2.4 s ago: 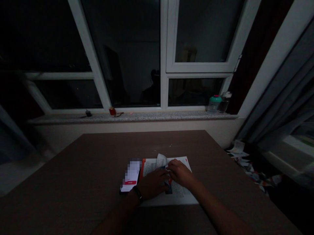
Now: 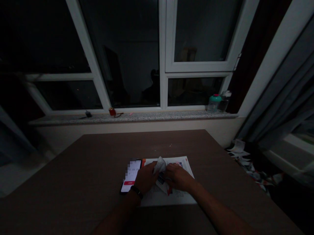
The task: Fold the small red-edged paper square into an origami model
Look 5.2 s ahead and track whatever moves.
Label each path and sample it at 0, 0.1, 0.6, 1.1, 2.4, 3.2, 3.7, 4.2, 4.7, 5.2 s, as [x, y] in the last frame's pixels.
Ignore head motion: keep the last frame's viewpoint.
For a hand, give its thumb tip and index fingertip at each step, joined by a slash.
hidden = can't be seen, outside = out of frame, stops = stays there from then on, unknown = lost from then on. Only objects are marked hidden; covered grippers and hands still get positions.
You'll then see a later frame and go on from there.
red-edged folded paper square: [161, 174] [161, 174] [160, 175] [160, 175] [158, 176] [164, 167] [165, 166] stops
left hand: [157, 172]/[159, 166] [157, 172]/[159, 165] [155, 171]/[158, 162] [154, 171]/[156, 160] [152, 171]/[154, 158] [159, 171]/[161, 165] [162, 177]/[166, 167] [164, 179]/[166, 167] [167, 183]/[169, 170] [167, 186]/[169, 171]
right hand: [166, 181]/[165, 179] [167, 180]/[165, 178] [167, 181]/[165, 179] [165, 182]/[165, 181] [164, 187]/[163, 183] [169, 176]/[166, 172] [169, 176]/[166, 171] [170, 175]/[167, 170] [171, 174]/[165, 167] [171, 173]/[165, 168]

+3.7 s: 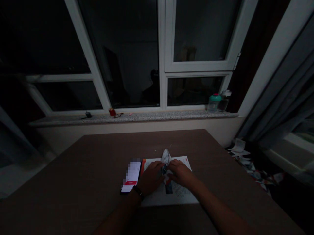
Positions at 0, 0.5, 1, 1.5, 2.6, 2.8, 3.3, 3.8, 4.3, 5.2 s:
left hand: [163, 177]/[166, 167] [164, 179]/[166, 167] [168, 183]/[169, 170] [167, 185]/[169, 171] [168, 189]/[170, 173] [168, 189]/[170, 173] [168, 192]/[170, 175] [169, 196]/[172, 178] [169, 202]/[173, 180] [167, 194]/[170, 177]

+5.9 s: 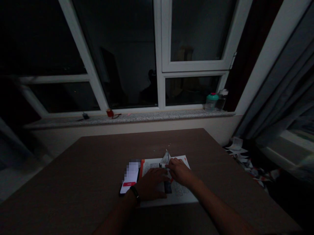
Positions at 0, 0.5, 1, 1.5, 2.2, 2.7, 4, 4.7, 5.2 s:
left hand: [167, 201]/[171, 182] [168, 201]/[171, 182] [168, 204]/[171, 184] [167, 198]/[170, 179] [167, 199]/[171, 182] [167, 199]/[168, 190] [164, 187]/[168, 176] [167, 194]/[169, 181] [166, 185]/[167, 175]
right hand: [171, 171]/[165, 167] [171, 172]/[165, 166] [171, 172]/[165, 167] [171, 172]/[165, 167] [171, 172]/[165, 167] [171, 172]/[165, 167] [171, 171]/[165, 166] [168, 177]/[165, 168] [168, 180]/[165, 168]

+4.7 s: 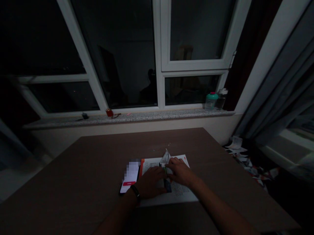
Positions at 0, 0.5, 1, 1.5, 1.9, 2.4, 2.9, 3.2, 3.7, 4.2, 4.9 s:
left hand: [167, 193]/[169, 180] [166, 184]/[167, 174] [163, 180]/[164, 172] [164, 186]/[166, 174] [166, 193]/[170, 181] [166, 197]/[171, 184] [163, 184]/[166, 174] [161, 186]/[166, 173] [162, 188]/[166, 172] [162, 186]/[165, 171] [163, 185]/[165, 172]
right hand: [168, 177]/[165, 167] [168, 179]/[165, 167] [168, 179]/[165, 167] [169, 174]/[165, 168] stops

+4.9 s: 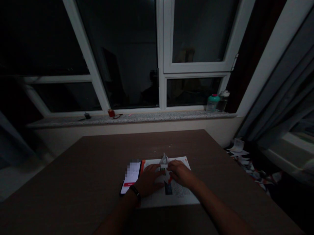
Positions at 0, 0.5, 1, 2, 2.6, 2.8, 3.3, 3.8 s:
left hand: [163, 187]/[166, 173] [165, 186]/[167, 175] [162, 178]/[163, 176] [158, 178]/[164, 171] [161, 181]/[164, 176] [159, 177]/[161, 174] [157, 170]/[160, 170] [160, 174]/[161, 167]
right hand: [171, 174]/[168, 173] [172, 175]/[167, 172] [169, 176]/[165, 174] [173, 168]/[169, 165] [174, 171]/[167, 163] [173, 169]/[169, 163] [168, 173]/[166, 174] [167, 176]/[164, 173]

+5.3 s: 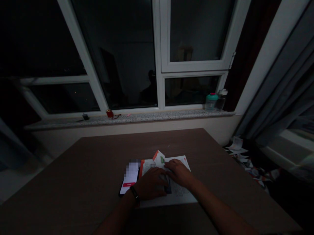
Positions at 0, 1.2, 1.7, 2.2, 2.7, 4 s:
left hand: [167, 195]/[169, 188] [162, 180]/[163, 172] [164, 180]/[164, 172] [165, 182]/[165, 172] [156, 172]/[161, 165] [161, 173]/[164, 171]

